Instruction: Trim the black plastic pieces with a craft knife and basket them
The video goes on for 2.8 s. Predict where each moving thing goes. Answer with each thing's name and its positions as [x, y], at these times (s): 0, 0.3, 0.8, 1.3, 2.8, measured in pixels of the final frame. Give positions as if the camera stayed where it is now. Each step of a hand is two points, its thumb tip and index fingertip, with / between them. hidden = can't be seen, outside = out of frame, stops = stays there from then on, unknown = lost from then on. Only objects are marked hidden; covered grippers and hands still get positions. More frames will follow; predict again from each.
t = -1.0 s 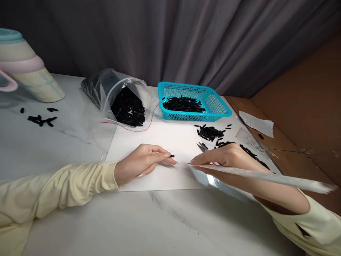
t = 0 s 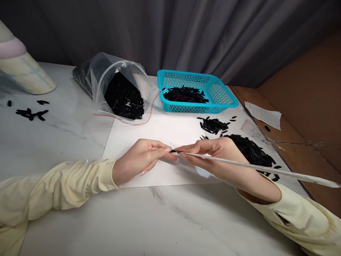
white craft knife: [256, 168] [255, 171] [235, 203] [202, 203] [213, 183]
right hand: [184, 155]/[181, 159] [183, 155]/[179, 159] [184, 159]/[176, 160] [184, 160]/[178, 163] [203, 155]/[190, 148]

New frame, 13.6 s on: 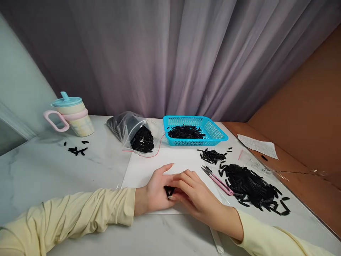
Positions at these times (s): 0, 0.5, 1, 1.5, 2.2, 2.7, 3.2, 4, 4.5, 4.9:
small black plastic piece: hidden hidden [191, 186] [191, 186] [191, 185] [191, 187] [191, 192] [197, 195] [194, 189] [193, 187]
left hand: [174, 165]/[182, 177] [175, 167]/[184, 180] [188, 178]/[195, 195] [188, 183]/[180, 198] [188, 188]/[193, 192] [189, 188]/[193, 191] [190, 191]/[194, 197] [194, 195]/[195, 200] [191, 189]/[190, 194] [189, 187]/[190, 194]
right hand: [175, 193]/[172, 192] [177, 191]/[176, 192] [194, 179]/[191, 176] [197, 182]/[191, 179] [197, 183]/[194, 176] [198, 193]/[193, 174] [196, 200]/[188, 175] [192, 196]/[192, 177] [201, 188]/[193, 177] [198, 185]/[195, 180]

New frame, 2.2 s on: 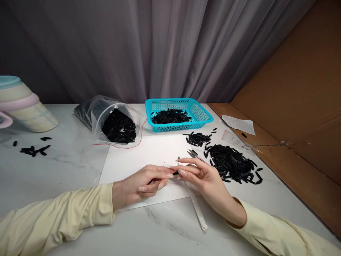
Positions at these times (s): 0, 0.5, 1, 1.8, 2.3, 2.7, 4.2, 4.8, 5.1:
small black plastic piece: [175, 173] [175, 175] [176, 180] [182, 182] [179, 176] [178, 174] hidden hidden hidden
left hand: [173, 175]/[177, 179] [173, 176]/[177, 178] [174, 179]/[179, 184] [178, 182]/[180, 187] [175, 177]/[175, 181] [173, 174]/[175, 181] [165, 160]/[176, 167] [154, 149]/[166, 160] [153, 150]/[163, 159]
right hand: [181, 170]/[179, 162] [182, 179]/[177, 161] [181, 187]/[171, 163] [177, 183]/[176, 164] [186, 174]/[177, 164] [182, 171]/[179, 166] [187, 145]/[188, 137] [159, 172]/[150, 176] [158, 172]/[152, 174]

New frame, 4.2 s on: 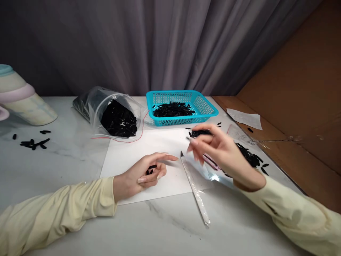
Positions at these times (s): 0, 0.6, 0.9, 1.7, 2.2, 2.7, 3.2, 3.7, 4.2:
handful of black plastic pieces: [151, 170] [152, 171] [152, 170] [151, 177] [153, 182] [153, 180] stops
left hand: [168, 154]/[179, 162] [156, 143]/[168, 155] [155, 145]/[165, 154] [170, 154]/[179, 170] [177, 168]/[184, 174] [176, 169]/[180, 173] [176, 167]/[178, 173] [177, 167]/[177, 175] [175, 170]/[179, 173]
right hand: [192, 139]/[192, 131] [161, 167]/[152, 170] [160, 166]/[154, 169] [181, 171]/[166, 167] [186, 168]/[179, 169] [191, 168]/[186, 173] [188, 169]/[183, 169] [188, 169]/[183, 167] [188, 173]/[186, 172]

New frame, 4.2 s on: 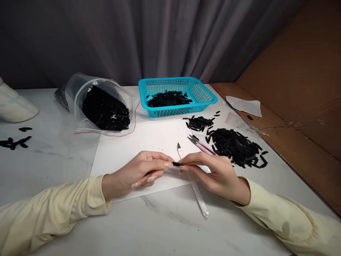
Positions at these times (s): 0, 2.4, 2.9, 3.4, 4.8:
left hand: [171, 163]/[176, 166] [154, 137]/[174, 147] [155, 137]/[174, 148] [153, 136]/[174, 146] [174, 165]/[177, 156]
right hand: [185, 166]/[183, 165] [217, 126]/[212, 130] [222, 131]/[214, 136] [181, 150]/[181, 150] [186, 168]/[180, 171]

